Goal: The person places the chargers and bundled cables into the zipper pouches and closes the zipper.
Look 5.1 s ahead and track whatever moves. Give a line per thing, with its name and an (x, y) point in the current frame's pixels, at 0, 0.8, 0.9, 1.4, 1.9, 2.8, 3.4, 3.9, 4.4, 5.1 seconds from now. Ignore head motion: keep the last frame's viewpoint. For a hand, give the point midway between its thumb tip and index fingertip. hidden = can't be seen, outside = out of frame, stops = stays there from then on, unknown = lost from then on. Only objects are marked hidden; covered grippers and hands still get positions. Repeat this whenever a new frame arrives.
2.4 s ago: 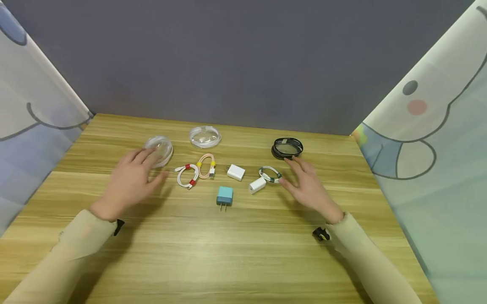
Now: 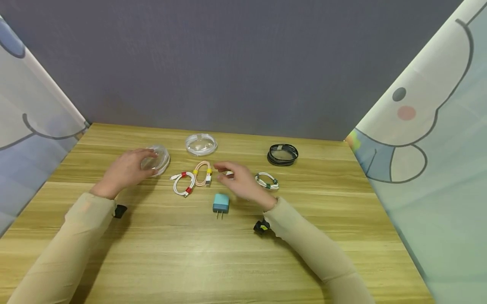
clear zipper pouch with white trim: (154, 160) (158, 166) (158, 166) (158, 166) (159, 166) (160, 167) (164, 169) (172, 171) (176, 175) (175, 176)
coiled white cable with red ties: (183, 184) (183, 184) (183, 184) (183, 184) (183, 184) (189, 184) (188, 177) (182, 173) (180, 176) (176, 180)
left hand: (151, 165) (153, 169) (152, 170) (153, 169) (154, 169) (154, 169) (157, 168) (161, 168) (165, 173) (164, 174)
right hand: (212, 172) (195, 176) (192, 175) (182, 169) (177, 169) (182, 175) (185, 169) (182, 167) (182, 167) (182, 172)

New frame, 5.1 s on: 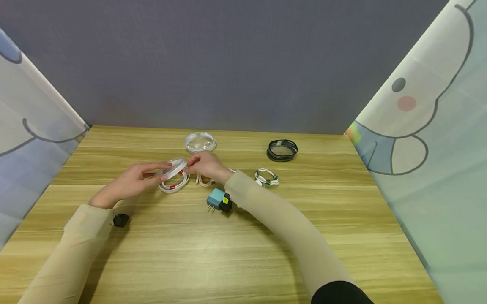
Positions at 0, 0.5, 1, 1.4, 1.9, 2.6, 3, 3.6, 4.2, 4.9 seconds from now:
blue charger: (216, 198) (216, 198) (216, 198) (215, 199) (216, 199) (210, 190) (192, 177) (182, 176) (178, 175) (176, 176)
right hand: (181, 171) (190, 168) (205, 187) (212, 196) (213, 199) (207, 190) (189, 178) (178, 176) (177, 174) (183, 173)

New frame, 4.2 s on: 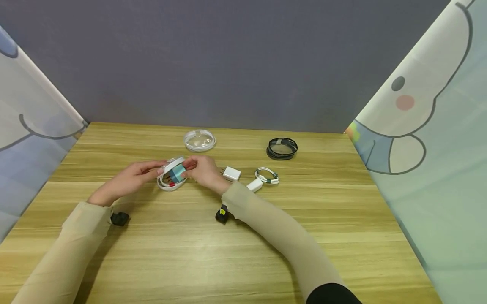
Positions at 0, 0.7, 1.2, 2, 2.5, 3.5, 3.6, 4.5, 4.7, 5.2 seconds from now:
clear zipper pouch with white trim: (172, 174) (174, 174) (176, 174) (177, 177) (185, 192) (194, 199) stops
blue charger: (177, 173) (175, 174) (175, 173) (175, 177) (182, 191) (192, 199) stops
left hand: (160, 168) (163, 170) (167, 182) (170, 181) (176, 196) (186, 204) stops
right hand: (176, 172) (182, 171) (198, 168) (203, 189) (201, 184) (203, 190) stops

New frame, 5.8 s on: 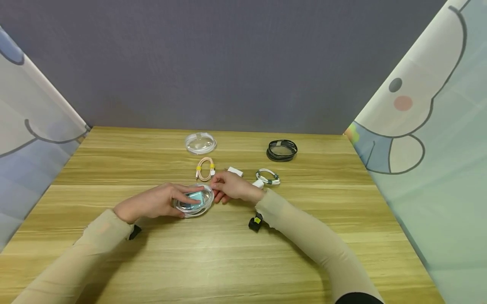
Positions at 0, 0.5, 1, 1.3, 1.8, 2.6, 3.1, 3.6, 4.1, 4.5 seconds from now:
left hand: (188, 214) (187, 214) (186, 214) (188, 213) (186, 211) (189, 207) (190, 209) (191, 207) (192, 208) (189, 202)
right hand: (208, 190) (213, 195) (216, 201) (216, 203) (215, 200) (211, 188) (215, 195) (216, 198) (214, 204) (215, 194)

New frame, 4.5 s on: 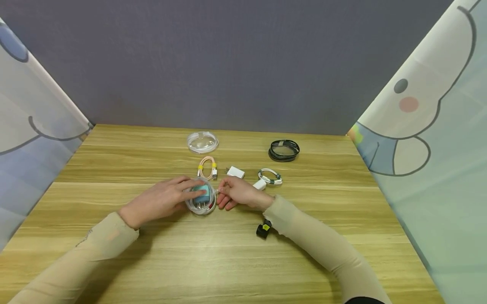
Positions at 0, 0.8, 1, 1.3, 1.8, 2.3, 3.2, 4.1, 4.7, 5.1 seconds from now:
left hand: (190, 201) (192, 198) (192, 197) (193, 197) (195, 206) (195, 206) (196, 203) (194, 205) (198, 208) (199, 207)
right hand: (216, 193) (218, 197) (219, 200) (218, 205) (217, 193) (218, 194) (222, 202) (220, 191) (222, 195) (222, 201)

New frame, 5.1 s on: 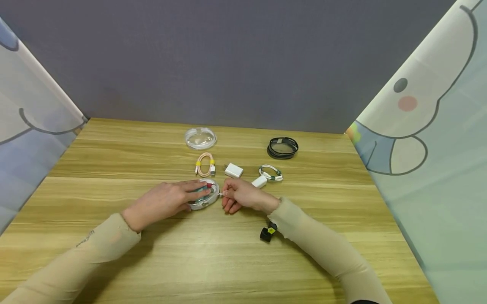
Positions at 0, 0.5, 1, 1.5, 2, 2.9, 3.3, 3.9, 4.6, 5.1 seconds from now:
clear zipper pouch with white trim: (202, 194) (202, 194) (196, 191) (180, 184) (169, 176) (155, 166) stops
coiled white cable with red ties: (205, 192) (205, 191) (199, 189) (182, 183) (172, 174) (158, 163) hidden hidden hidden hidden
blue charger: (200, 193) (199, 193) (194, 190) (176, 186) (164, 179) (149, 165) (152, 164) (156, 163) hidden hidden
left hand: (197, 205) (198, 204) (189, 201) (177, 195) (165, 185) (155, 167) (172, 153) (188, 136) (193, 141) (194, 141)
right hand: (221, 198) (216, 202) (218, 198) (222, 196) (225, 194) (234, 176) (228, 164) (215, 154) (207, 149) (205, 155)

